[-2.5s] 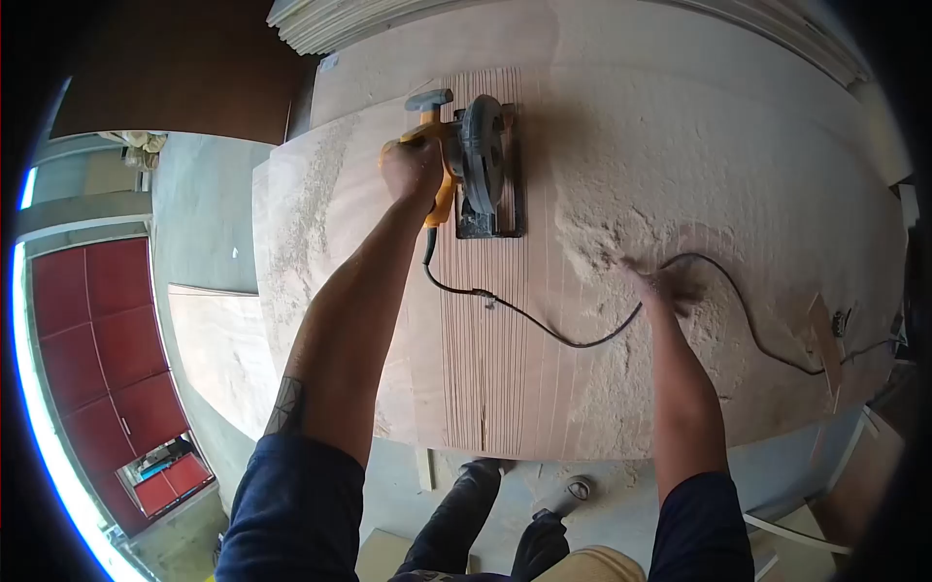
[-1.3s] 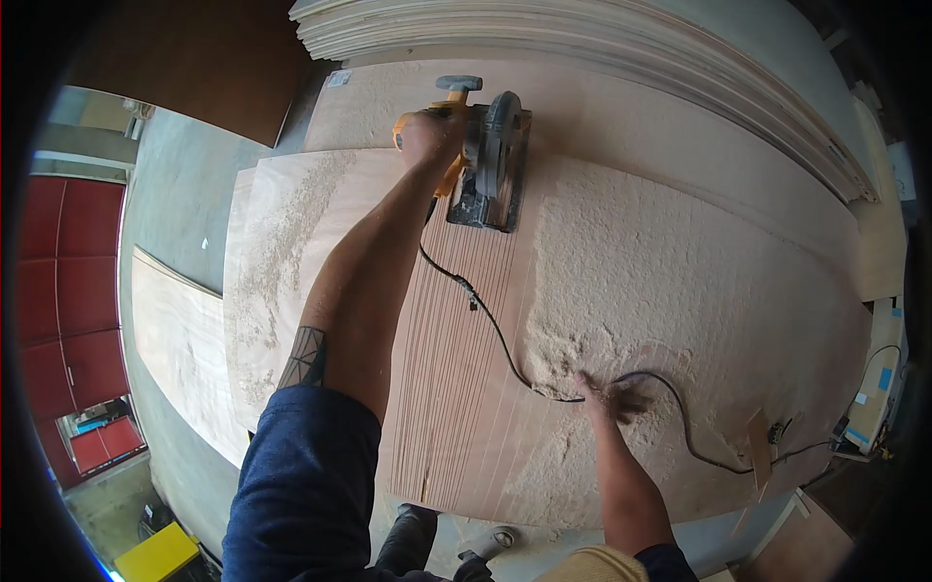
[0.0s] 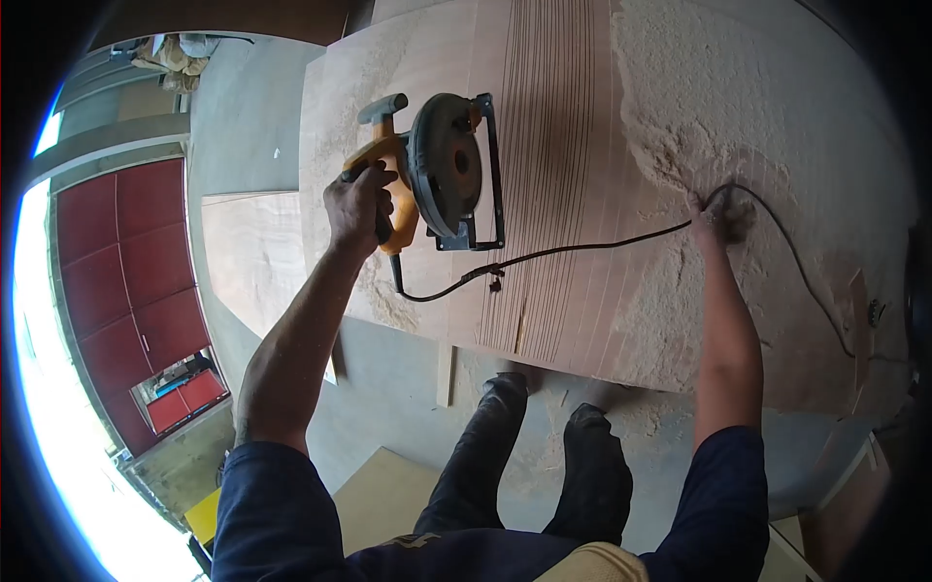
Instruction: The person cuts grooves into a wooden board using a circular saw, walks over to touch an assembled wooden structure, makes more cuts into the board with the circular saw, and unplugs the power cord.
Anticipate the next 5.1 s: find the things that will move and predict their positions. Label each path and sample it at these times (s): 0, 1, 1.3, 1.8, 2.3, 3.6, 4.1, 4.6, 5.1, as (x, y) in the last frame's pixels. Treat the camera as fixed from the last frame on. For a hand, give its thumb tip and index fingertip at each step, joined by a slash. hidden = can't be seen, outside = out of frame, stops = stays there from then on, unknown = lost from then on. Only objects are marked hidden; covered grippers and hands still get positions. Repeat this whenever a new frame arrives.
orange and grey circular saw: (430, 175) (453, 399) (454, 393) (456, 373) (459, 341) (467, 242) (470, 198) (472, 138) (484, 87)
black power cord: (684, 226) (653, 385) (654, 385) (657, 382) (651, 390) (651, 389) (650, 389) (652, 368) (678, 202)
left hand: (380, 169)/(385, 168) (430, 407)/(432, 405) (431, 402)/(432, 395) (430, 381)/(428, 369) (430, 348)/(429, 337) (432, 230)/(428, 223) (437, 184)/(431, 184) (442, 124)/(437, 124) (448, 69)/(444, 75)
right hand: (686, 200)/(727, 192) (657, 358)/(668, 334) (655, 360)/(683, 332) (659, 353)/(670, 331) (653, 361)/(662, 335) (659, 355)/(675, 329) (651, 363)/(667, 333) (661, 347)/(677, 324) (694, 165)/(720, 177)

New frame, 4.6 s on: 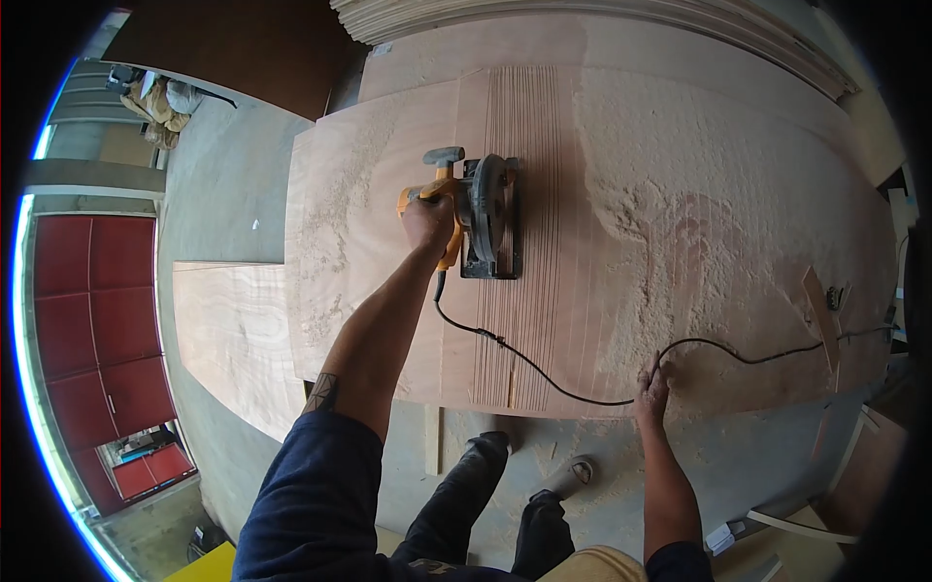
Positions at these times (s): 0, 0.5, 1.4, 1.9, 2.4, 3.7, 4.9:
orange and grey circular saw: (469, 211) (476, 166) (480, 91) (480, 62) (481, 46) (436, 405) (469, 446)
black power cord: (638, 397) (640, 251) (619, 256) (616, 251) (616, 245) (623, 414) hidden
left hand: (444, 198)/(437, 198) (447, 149)/(441, 154) (455, 73)/(446, 84) (460, 44)/(450, 57) (461, 25)/(454, 37) (410, 418)/(410, 417) (447, 458)/(445, 451)
right hand: (642, 377)/(654, 354) (650, 217)/(672, 223) (603, 228)/(653, 238) (606, 238)/(654, 241) (609, 234)/(669, 230) (628, 395)/(645, 368) unknown

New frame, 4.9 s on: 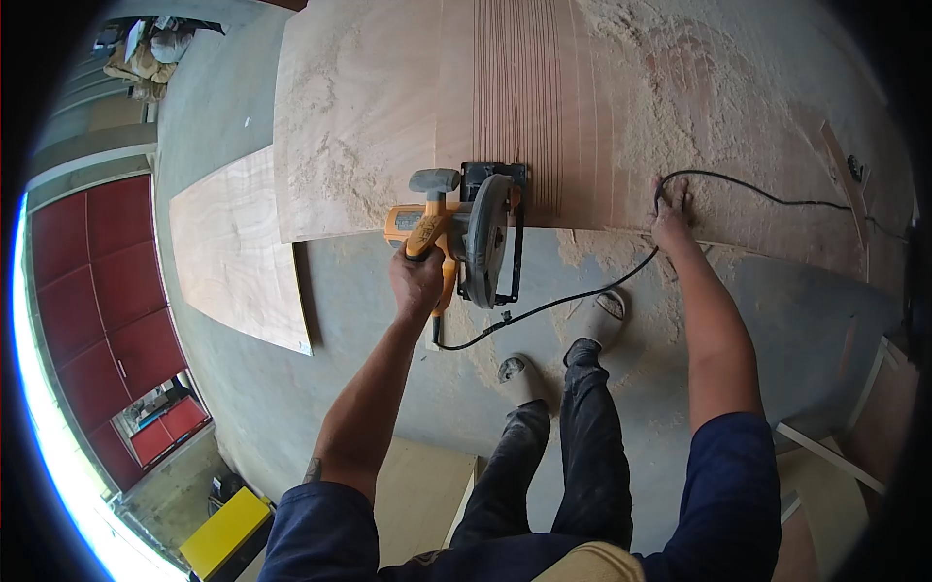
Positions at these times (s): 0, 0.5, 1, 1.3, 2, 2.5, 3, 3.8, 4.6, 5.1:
orange and grey circular saw: (466, 236) (467, 209) (465, 164) (467, 135) (468, 57) (466, 5) outside outside outside (368, 3)
black power cord: hidden (657, 252) (657, 254) (658, 255) (655, 250) (651, 182) (621, 74) (613, 76) (608, 46) (607, 59)
left hand: (437, 250)/(436, 247) (435, 222)/(431, 216) (433, 170)/(428, 170) (435, 130)/(426, 131) (436, 40)/(427, 45) outside outside outside outside (335, 20)/(340, 17)

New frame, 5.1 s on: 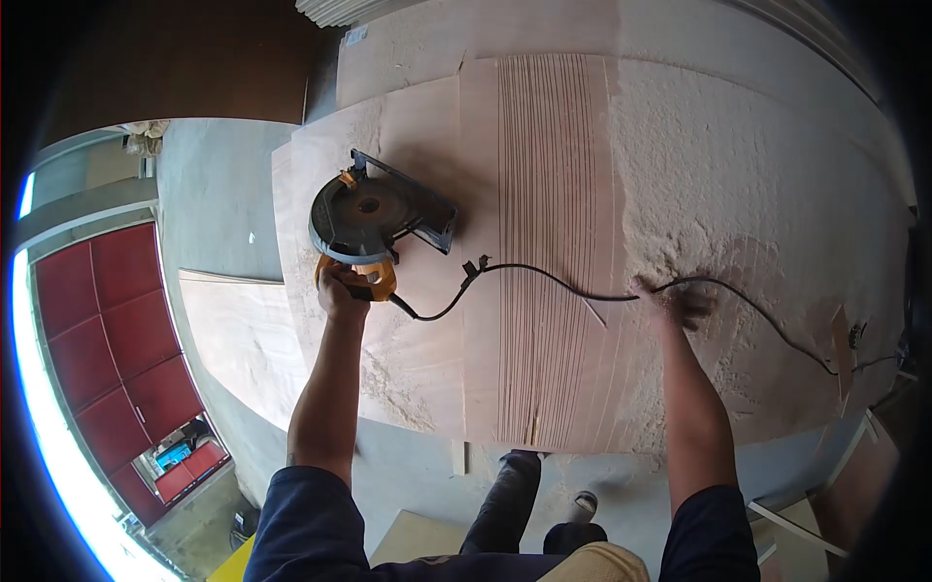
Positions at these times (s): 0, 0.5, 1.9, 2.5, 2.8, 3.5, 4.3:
orange and grey circular saw: (370, 226) (370, 366) stops
grooved plywood sheet: (670, 255) (670, 255) (719, 271) (712, 286) (697, 277) (693, 286) (708, 292)
black power cord: (638, 297) (656, 297) (672, 484) (634, 496) (624, 478) (617, 490) (668, 458)
left hand: (337, 263)/(341, 261) (349, 399)/(352, 398) (489, 446)/(467, 443) (517, 499)/(517, 492) (499, 409)/(454, 395) (487, 430)/(468, 426) (490, 433)/(471, 427)
right hand: (631, 282)/(675, 281) (647, 292)/(688, 275) (662, 512)/(655, 494) (633, 503)/(622, 506) (625, 482)/(612, 484) (624, 499)/(611, 498) (646, 521)/(637, 511)

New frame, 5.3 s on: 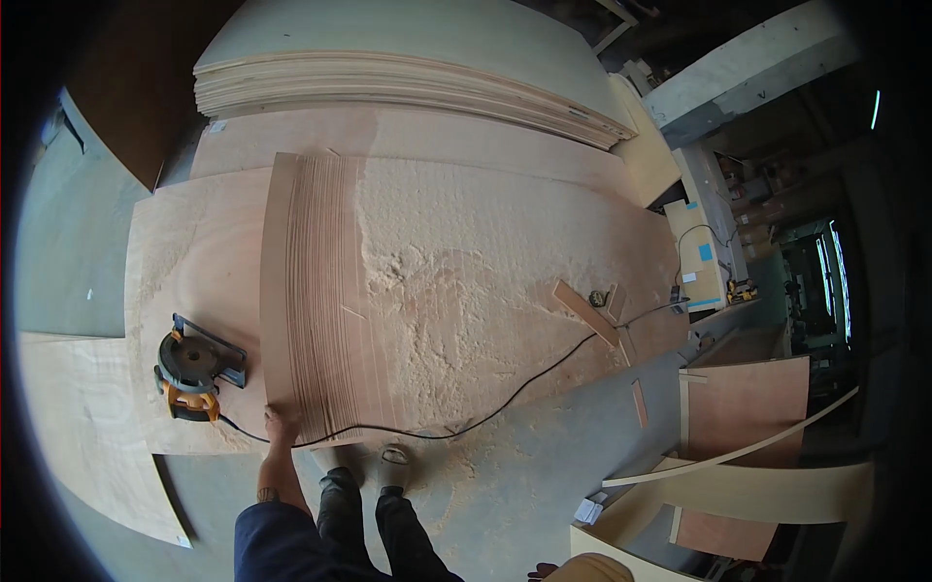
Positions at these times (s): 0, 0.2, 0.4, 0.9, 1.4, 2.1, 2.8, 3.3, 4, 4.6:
grooved plywood sheet: (444, 291) (452, 288) (456, 307) stops
left hand: (299, 417)/(273, 407) (323, 440)/(301, 419) (341, 511)/(327, 503) outside outside outside outside outside outside outside
right hand: (535, 562)/(534, 561) (529, 573)/(527, 568) (548, 553)/(544, 558) (583, 431)/(562, 437) (579, 579)/(579, 578) (600, 541)/(595, 533) (601, 549)/(596, 544) outside outside outside

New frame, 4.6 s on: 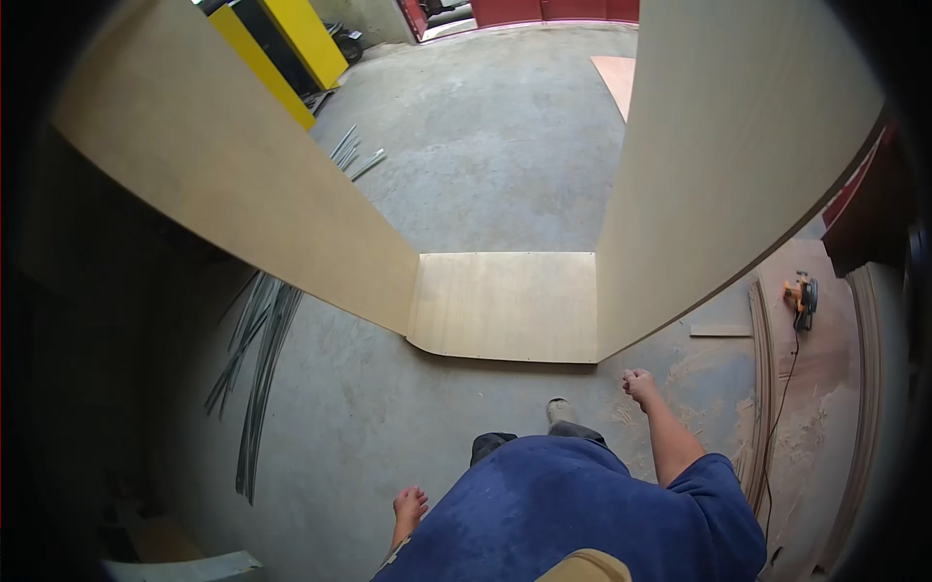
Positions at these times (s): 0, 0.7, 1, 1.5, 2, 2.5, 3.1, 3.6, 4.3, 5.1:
left hand: (416, 484)/(416, 484) (358, 392)/(358, 392) (387, 414)/(389, 413) (378, 445)/(380, 439) (334, 416)/(341, 408) (271, 411)/(272, 414) (278, 414)/(281, 411) (269, 438)/(270, 437) (258, 415)/(263, 411) (262, 418)/(267, 414)
right hand: (625, 371)/(624, 378) (538, 541)/(533, 544) (499, 575)/(494, 573) outside/(393, 580) (384, 569)/(386, 568) (365, 551)/(367, 551) (364, 551)/(368, 550) (370, 560)/(371, 558) (303, 548)/(305, 548) (321, 539)/(323, 539)

